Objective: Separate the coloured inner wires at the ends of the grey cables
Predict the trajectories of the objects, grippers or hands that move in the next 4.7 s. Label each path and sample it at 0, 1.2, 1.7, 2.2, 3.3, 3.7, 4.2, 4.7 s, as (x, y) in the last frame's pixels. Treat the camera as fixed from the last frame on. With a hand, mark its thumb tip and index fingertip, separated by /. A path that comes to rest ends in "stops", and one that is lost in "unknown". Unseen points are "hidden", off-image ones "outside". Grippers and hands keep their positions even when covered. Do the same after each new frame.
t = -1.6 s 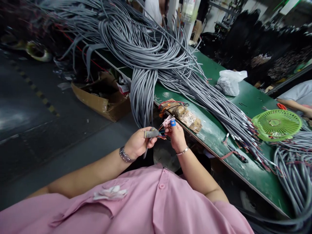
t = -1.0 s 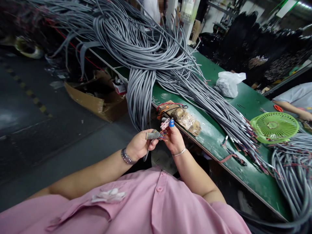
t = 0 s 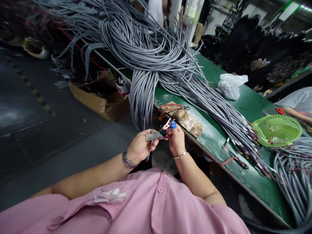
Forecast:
right hand: (174, 122)/(170, 127) (176, 123)/(168, 126) (174, 119)/(167, 122) (171, 123)/(167, 125) (176, 121)/(167, 123) (177, 124)/(168, 127) (175, 120)/(168, 123) (168, 132)/(164, 134)

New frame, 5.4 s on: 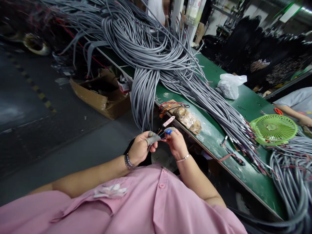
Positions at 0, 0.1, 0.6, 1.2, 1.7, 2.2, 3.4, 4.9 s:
grey cable with coloured inner wires: (154, 139) (153, 139) (155, 147) (158, 144) (155, 139) (152, 139) (154, 129) (153, 129)
left hand: (158, 138)/(156, 140) (157, 138)/(155, 140) (163, 150)/(161, 152) (164, 144)/(163, 147) (160, 139)/(160, 140) (156, 137)/(157, 140) (158, 128)/(158, 132) (157, 127)/(157, 130)
right hand: (168, 131)/(169, 131) (173, 129)/(172, 129) (158, 143)/(158, 145) (164, 139)/(164, 141) (164, 135)/(164, 138) (168, 131)/(165, 134) (176, 118)/(167, 124) (177, 117)/(166, 119)

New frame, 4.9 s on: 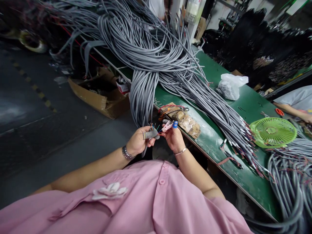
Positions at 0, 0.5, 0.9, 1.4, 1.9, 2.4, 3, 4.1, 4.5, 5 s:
grey cable with coloured inner wires: (152, 134) (153, 136) (152, 144) (152, 144) (153, 144) (153, 146) (151, 141) (156, 136) (153, 138) (147, 138)
left hand: (156, 133)/(156, 136) (156, 136)/(156, 139) (157, 145)/(156, 148) (157, 144)/(156, 148) (157, 144)/(155, 148) (157, 148)/(155, 151) (156, 140)/(153, 146) (159, 135)/(160, 139) (158, 137)/(158, 142) (152, 137)/(152, 141)
right hand: (175, 122)/(165, 124) (177, 123)/(164, 128) (158, 140)/(159, 133) (158, 139)/(161, 134) (158, 137)/(161, 134) (156, 139)/(159, 135) (165, 132)/(163, 131) (174, 121)/(165, 125) (178, 122)/(169, 127) (171, 129)/(163, 134)

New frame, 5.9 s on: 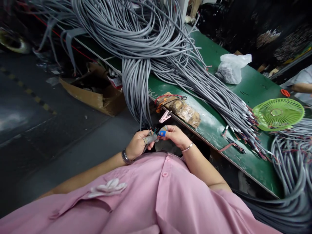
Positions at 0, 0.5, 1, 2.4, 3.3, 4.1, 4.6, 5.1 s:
grey cable with coloured inner wires: (152, 138) (154, 141) (154, 138) (149, 133) (153, 128) (151, 133) (154, 129) (152, 132)
left hand: (156, 136)/(155, 140) (160, 142)/(158, 148) (160, 137)/(160, 142) (154, 132)/(155, 136) (159, 127)/(160, 132) (157, 131)/(158, 137) (159, 129)/(160, 133) (157, 131)/(158, 136)
right hand: (160, 133)/(161, 134) (154, 135)/(155, 136) (160, 132)/(161, 133) (173, 119)/(166, 124) (173, 113)/(164, 118) stops

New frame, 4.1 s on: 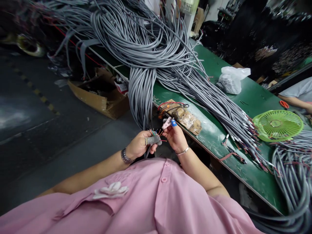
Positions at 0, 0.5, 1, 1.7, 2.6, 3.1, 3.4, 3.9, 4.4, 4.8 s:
left hand: (159, 137)/(159, 143) (161, 135)/(161, 139) (159, 137)/(159, 142) (162, 134)/(162, 136) (159, 134)/(160, 136) (160, 134)/(160, 137) (161, 135)/(160, 137) (158, 138)/(158, 143) (155, 134)/(156, 140) (158, 133)/(159, 135)
right hand: (174, 120)/(167, 123) (173, 120)/(167, 123) (173, 120)/(166, 124) (171, 121)/(166, 126) (172, 120)/(164, 124) (173, 120)/(166, 123) (174, 120)/(166, 123) (161, 135)/(163, 134) (161, 135)/(163, 136) (174, 119)/(167, 123)

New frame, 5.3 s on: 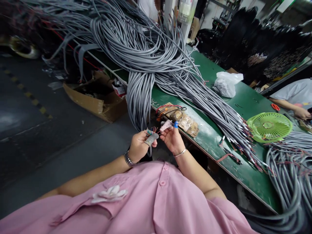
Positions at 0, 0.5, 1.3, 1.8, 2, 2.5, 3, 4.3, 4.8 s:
left hand: (155, 136)/(156, 138) (155, 134)/(156, 131) (157, 136)/(157, 134) (151, 136)/(152, 136) (150, 134)/(150, 137) (151, 137)/(152, 138) (152, 136)/(152, 138) (157, 135)/(157, 133) (156, 139)/(157, 137)
right hand: (176, 121)/(165, 126) (170, 124)/(165, 126) (170, 124)/(166, 125) (174, 125)/(165, 128) (161, 136)/(159, 134) (156, 140)/(158, 140) (158, 138)/(160, 141) (173, 120)/(165, 125) (170, 123)/(164, 127)

